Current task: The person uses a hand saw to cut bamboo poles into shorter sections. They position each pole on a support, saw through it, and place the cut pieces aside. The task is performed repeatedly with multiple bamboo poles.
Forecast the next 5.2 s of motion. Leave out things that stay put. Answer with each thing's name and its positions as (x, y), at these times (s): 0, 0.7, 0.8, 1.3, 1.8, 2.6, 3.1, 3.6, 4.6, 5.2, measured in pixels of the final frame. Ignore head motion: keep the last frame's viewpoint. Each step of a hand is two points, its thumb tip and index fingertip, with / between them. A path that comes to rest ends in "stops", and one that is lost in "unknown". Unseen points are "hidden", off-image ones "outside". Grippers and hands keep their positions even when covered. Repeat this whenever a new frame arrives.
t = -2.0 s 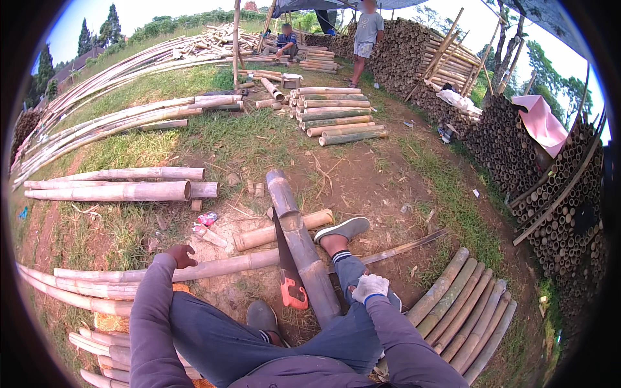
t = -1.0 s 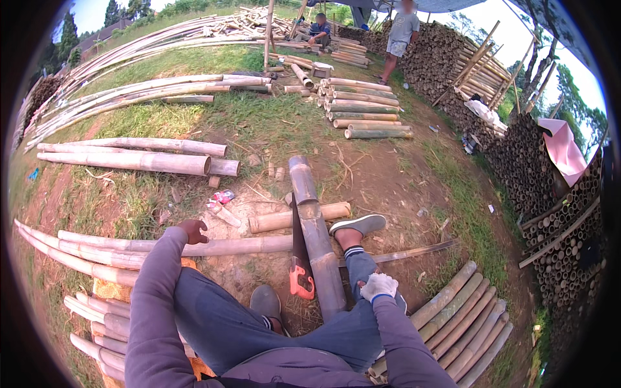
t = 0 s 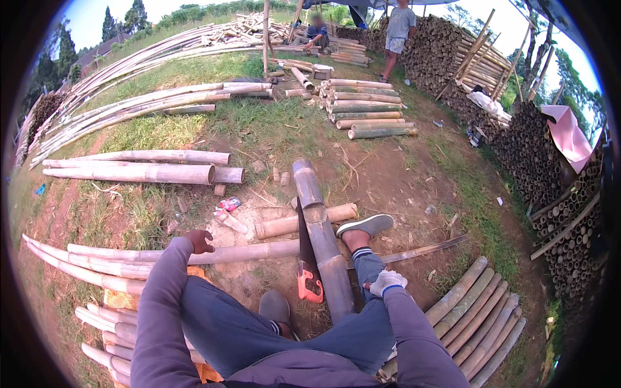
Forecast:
long pale bamboo pole: (217, 255) (217, 255) (217, 255) (217, 255) (217, 255) (227, 252) (247, 226) (267, 219) (252, 223) (252, 223)
left hand: (214, 251)/(210, 239) (214, 251)/(211, 237) (214, 251)/(211, 237) (215, 251)/(212, 237) (180, 234)/(171, 224) (211, 263)/(214, 249) (237, 242)/(239, 222) (307, 221)/(312, 201) (266, 260)/(272, 244) (236, 255)/(236, 239)

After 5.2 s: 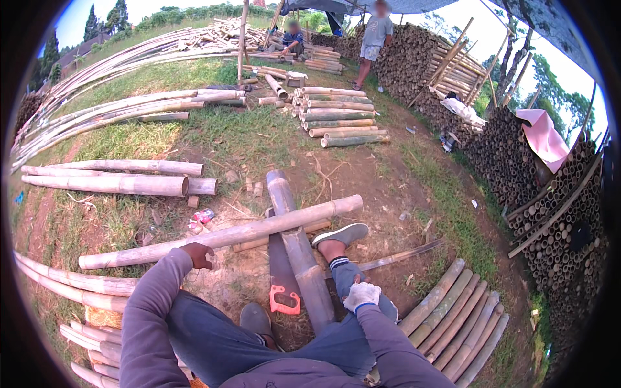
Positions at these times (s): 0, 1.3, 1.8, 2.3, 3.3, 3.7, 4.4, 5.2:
left hand: (213, 269)/(212, 253) (212, 270)/(210, 254) (211, 269)/(211, 255) (211, 268)/(209, 253) (204, 253)/(200, 239) (174, 251)/(168, 244) (183, 264)/(177, 249) (173, 271)/(169, 248)
right hand: (346, 297)/(360, 275) (344, 299)/(360, 276) (344, 299)/(360, 277) (344, 299)/(359, 276) (346, 299)/(361, 277) (315, 307)/(315, 289) (283, 306)/(291, 306) (359, 270)/(365, 269)

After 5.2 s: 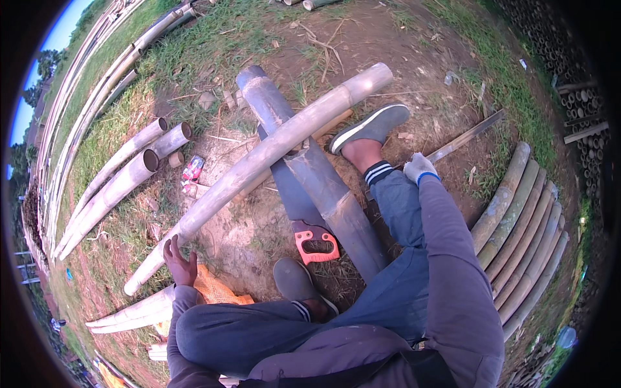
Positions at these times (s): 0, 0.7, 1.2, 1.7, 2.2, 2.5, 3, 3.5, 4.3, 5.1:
long pale bamboo pole: (250, 167) (258, 164) (257, 155) (273, 143) (281, 135) (287, 130) (266, 162) (295, 137) (288, 142) (290, 141)
hand saw with orange handle: (301, 206) (301, 206) (301, 206) (301, 206) (301, 206) (301, 206) (301, 206) (301, 206) (323, 228) (320, 265)
flat bamboo measuring strip: (444, 151) (447, 153) (478, 136) (409, 107) (364, 90) (366, 87) (347, 87) (371, 78) (365, 75) (370, 67)
left hand: (191, 253)/(174, 234) (191, 239)/(180, 220) (233, 191)/(221, 164) (266, 174)/(254, 149) (279, 159)/(269, 139) (288, 154)/(276, 131) (267, 141)/(261, 118) (295, 143)/(288, 126) (292, 135)/(289, 127) (284, 142)/(286, 127)
right hand: (409, 164)/(416, 159) (412, 165)/(418, 161) (460, 150)/(469, 146) (390, 125)/(398, 113) (341, 112)/(354, 100) (345, 101)/(360, 94) (338, 96)/(349, 88) (335, 114)/(346, 102) (332, 273)/(334, 264) (364, 333)/(363, 311)

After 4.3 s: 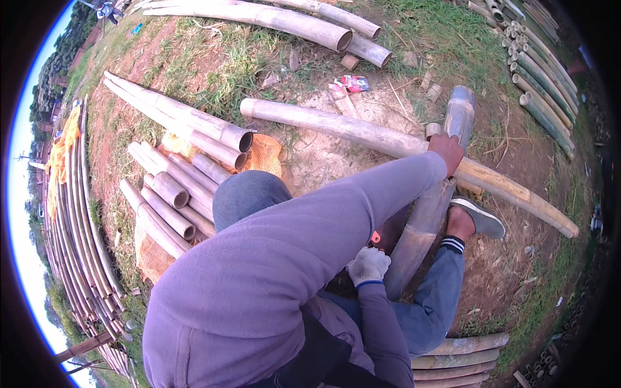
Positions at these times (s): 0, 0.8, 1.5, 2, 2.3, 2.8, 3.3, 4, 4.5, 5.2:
long pale bamboo pole: (417, 148) (425, 153) (421, 150) (424, 152) (424, 151) (444, 148) stops
hand saw with orange handle: (388, 229) (397, 258) (418, 225) (416, 232) (426, 199) (402, 195) (407, 213) (443, 218) stops
flat bamboo measuring strip: (514, 191) (520, 190) (519, 189) (518, 188) (520, 191) (509, 261) (497, 314) stops
left hand: (449, 161)/(451, 154) (443, 159)/(451, 152) (438, 158)/(449, 148) (439, 161)/(452, 150) (451, 163)/(463, 148) (490, 274)/(491, 253) (465, 262)/(489, 247) (326, 146)/(335, 126) stops
right hand: (354, 260)/(363, 257) (367, 330)/(382, 314) (383, 276)/(393, 269) (393, 275)/(398, 270) (398, 250)/(404, 247) (365, 260)/(373, 265) (372, 252)/(381, 260) (394, 255)/(409, 259) (393, 258)/(409, 261) (393, 260)/(405, 263)

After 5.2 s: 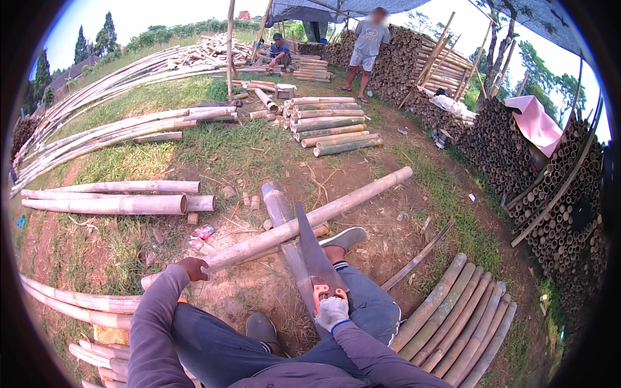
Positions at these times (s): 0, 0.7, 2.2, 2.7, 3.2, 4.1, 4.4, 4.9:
left hand: (209, 280)/(206, 267) (209, 280)/(206, 266) (209, 280)/(205, 266) (206, 279)/(201, 266) (141, 229)/(132, 222) (181, 268)/(173, 259) stops

